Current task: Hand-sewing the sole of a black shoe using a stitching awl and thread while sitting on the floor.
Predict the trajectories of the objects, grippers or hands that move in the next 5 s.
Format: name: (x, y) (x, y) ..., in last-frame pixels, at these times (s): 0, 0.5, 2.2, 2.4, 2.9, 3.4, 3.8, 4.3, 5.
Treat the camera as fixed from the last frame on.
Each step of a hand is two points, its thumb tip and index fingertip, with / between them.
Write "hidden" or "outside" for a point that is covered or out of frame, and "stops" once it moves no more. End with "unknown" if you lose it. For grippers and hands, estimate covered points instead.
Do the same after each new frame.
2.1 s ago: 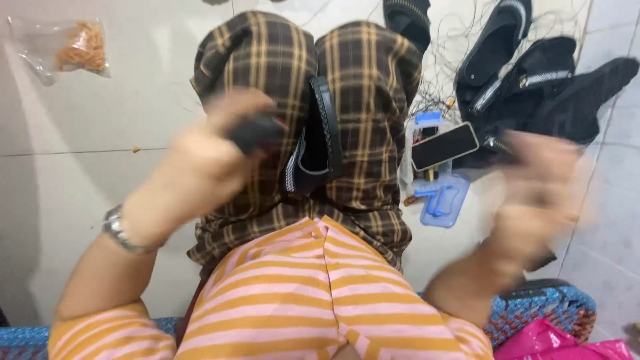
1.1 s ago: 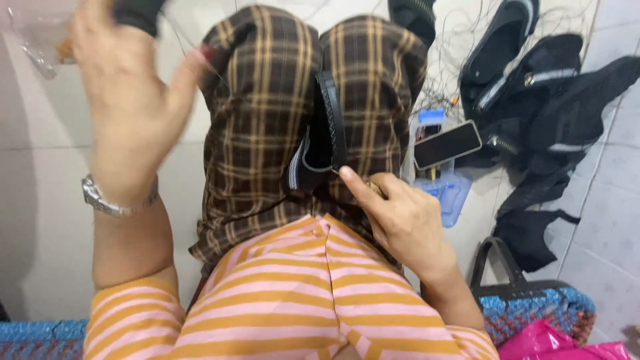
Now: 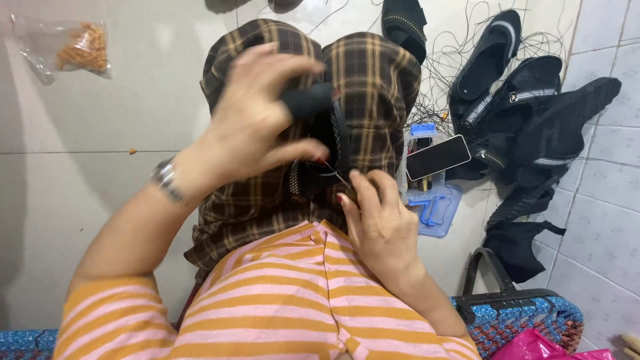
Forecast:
black shoe with patterned trim: (328, 142) (328, 142) (328, 142) (328, 142) (328, 142) (319, 157) (323, 155) (320, 154) (321, 134)
stitching awl: (347, 185) (340, 184) (532, 166) (378, 196) (373, 183) (382, 179) (385, 182) (344, 167) (341, 180)
black sewing thread: (322, 165) (317, 166) (309, 160) (320, 187) (325, 167) hidden hidden hidden (317, 168)
left hand: (328, 165)/(306, 101) (306, 169)/(312, 162) (260, 159)/(275, 131) (285, 192)/(250, 195) (269, 131)/(285, 132) (326, 152)/(325, 99) (347, 147)/(322, 103) (349, 143)/(318, 101) (307, 166)/(306, 168)
right hand: (346, 195)/(352, 175) (338, 202)/(346, 181) (471, 179)/(461, 140) (353, 187)/(355, 169) (360, 186)/(352, 169) (385, 195)/(348, 167) (392, 205)/(355, 165) (353, 184)/(343, 167) (347, 188)/(348, 179)

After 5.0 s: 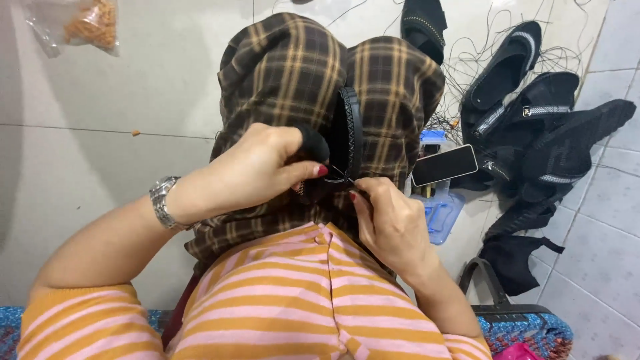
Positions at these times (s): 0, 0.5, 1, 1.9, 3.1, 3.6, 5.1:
black shoe with patterned trim: (341, 140) (341, 140) (341, 140) (341, 140) (332, 136) (329, 141) (336, 154)
stitching awl: (354, 186) (410, 232) (387, 218) (437, 194) (359, 169) (347, 165) (393, 186)
black sewing thread: (331, 173) (369, 212) (348, 198) (366, 178) hidden hidden hidden
left hand: (321, 170)/(320, 171) (320, 162)/(335, 148) (323, 167)/(337, 157) (296, 176)/(295, 162) (327, 176)/(323, 160) (327, 200)/(314, 188) (358, 142)/(337, 114)
right hand: (359, 195)/(362, 186) (383, 246)/(393, 198) (355, 216)/(354, 212) (427, 187)/(434, 150) (350, 146)/(370, 93) (331, 153)/(349, 98) (388, 203)/(364, 162)

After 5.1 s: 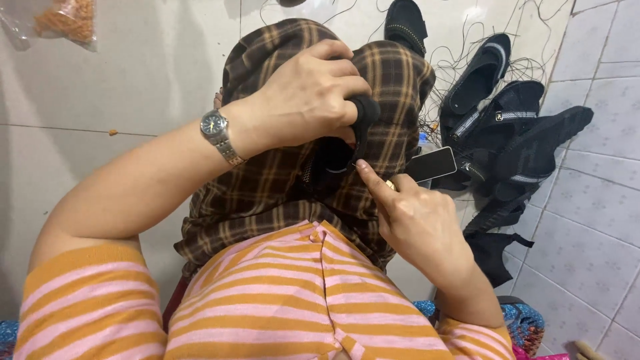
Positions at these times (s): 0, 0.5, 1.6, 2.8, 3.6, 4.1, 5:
black shoe with patterned trim: (337, 152) (335, 151) (336, 123) stops
stitching awl: (388, 184) (358, 170) (348, 159) (463, 214) (417, 196) (539, 200) (376, 172)
black sewing thread: hidden hidden (331, 153) (379, 190) (372, 180) (163, 76) (336, 160)
left hand: (355, 142)/(335, 115) (351, 141)/(326, 109) (309, 165)/(324, 156) (324, 166)/(316, 115) (309, 164)/(314, 149) (90, 55)/(58, 30) (324, 104)/(339, 119)
right hand: (383, 201)/(361, 162) (371, 193)/(359, 168) (351, 169)/(354, 164) (406, 195)/(414, 173) (395, 199)/(384, 193) (560, 196)/(574, 191) (348, 157)/(350, 166)

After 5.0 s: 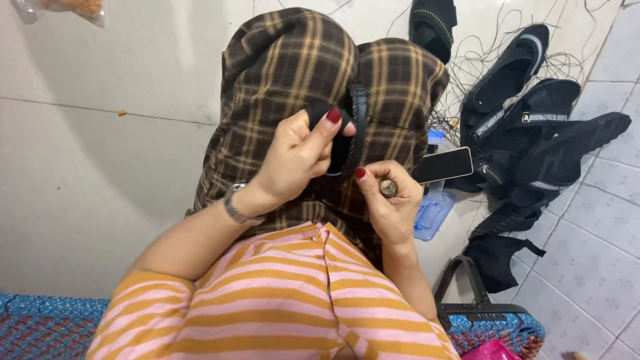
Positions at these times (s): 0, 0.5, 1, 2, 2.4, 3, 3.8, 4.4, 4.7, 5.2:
black shoe with patterned trim: (348, 140) (348, 140) (348, 140) (335, 162) (350, 155) stops
stitching awl: (387, 187) (337, 293) (393, 187) (372, 184) (360, 179) (356, 178) (430, 201) (531, 216) (576, 223) (394, 190)
black sewing thread: (345, 173) (314, 226) (298, 158) (326, 162) (328, 167) (341, 182) (376, 196) (329, 192) (145, 75) (330, 170)
left hand: (336, 114)/(351, 130) (283, 184)/(303, 199) (263, 105)/(228, 43) (365, 150)/(347, 98) (312, 182)/(281, 175) (330, 188)/(340, 172) (354, 182)/(353, 151) (316, 216)/(335, 186) (81, 45)/(33, 14) (312, 175)/(280, 176)
right hand: (358, 168)/(360, 178) (351, 296)/(323, 283) (388, 198)/(364, 169) (371, 199)/(359, 170) (365, 199)/(366, 184) (369, 191)/(360, 177) (400, 198)/(397, 198) (342, 193)/(335, 182) (592, 226)/(605, 226) (369, 187)/(379, 164)

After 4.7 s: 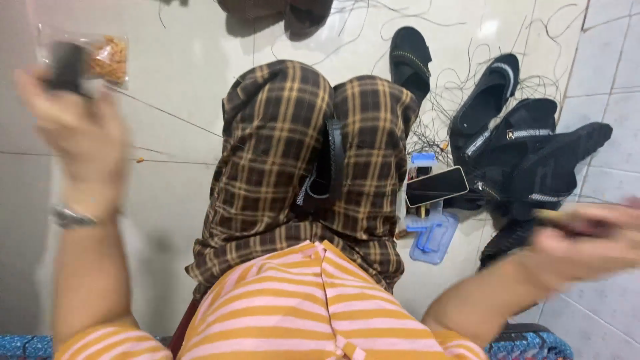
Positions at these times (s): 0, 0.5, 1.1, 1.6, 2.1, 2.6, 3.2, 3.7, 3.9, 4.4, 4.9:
stitching awl: (565, 221) (384, 198) (380, 191) (313, 286) (384, 196) (386, 194) (390, 194) (364, 189) (357, 186) (354, 189) (396, 215)
black sewing thread: (165, 111) (324, 184) (340, 183) (324, 233) (160, 146) (321, 182) (325, 179) (329, 181) (331, 182) (335, 185) (351, 203)
left hand: (115, 94)/(81, 73) (308, 188)/(280, 193) (326, 137)/(341, 148) (310, 203)/(329, 223) (74, 90)/(64, 84) (343, 167)/(321, 132) (360, 166)/(336, 118) (344, 179)/(314, 147) (330, 192)/(301, 191) (325, 188)/(330, 176) (340, 192)/(342, 165)
right hand: (580, 222)/(592, 220) (361, 197)/(367, 176) (350, 176)/(353, 183) (322, 294)/(303, 287) (381, 207)/(359, 181) (387, 202)/(355, 180) (386, 207)/(366, 179) (371, 209)/(357, 179) (370, 211)/(360, 188) (365, 198)/(357, 185) (366, 217)/(365, 209)

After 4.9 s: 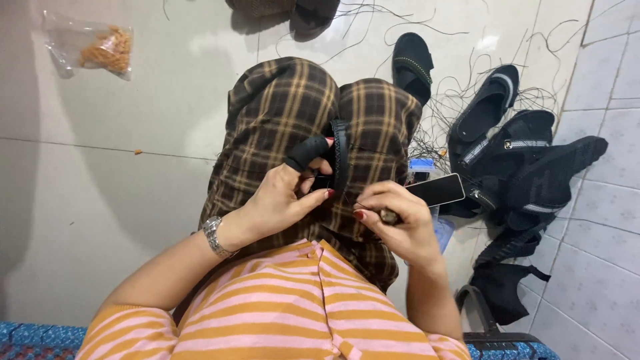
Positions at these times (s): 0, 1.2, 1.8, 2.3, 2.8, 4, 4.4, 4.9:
black shoe with patterned trim: (334, 165) (334, 165) (334, 165) (330, 157) (335, 147) (331, 155) stops
stitching awl: (389, 215) (588, 229) (371, 193) (345, 180) (329, 247) (390, 191) (365, 178) (349, 165)
black sewing thread: (345, 202) (176, 111) (337, 180) hidden hidden (328, 167) (325, 166) (318, 165)
left hand: (334, 191)/(337, 163) (136, 90)/(118, 80) (326, 172)/(297, 183) (323, 208)/(309, 188) (336, 206)/(318, 203) (364, 154)/(340, 111) (362, 155)/(332, 110) (356, 155)/(326, 110)
right hand: (359, 216)/(359, 208) (552, 226)/(590, 221) (348, 184)/(348, 189) (334, 166)/(352, 126) (343, 258)/(325, 246) (382, 205)/(367, 165) (382, 193)/(356, 169) (361, 188)/(349, 168)

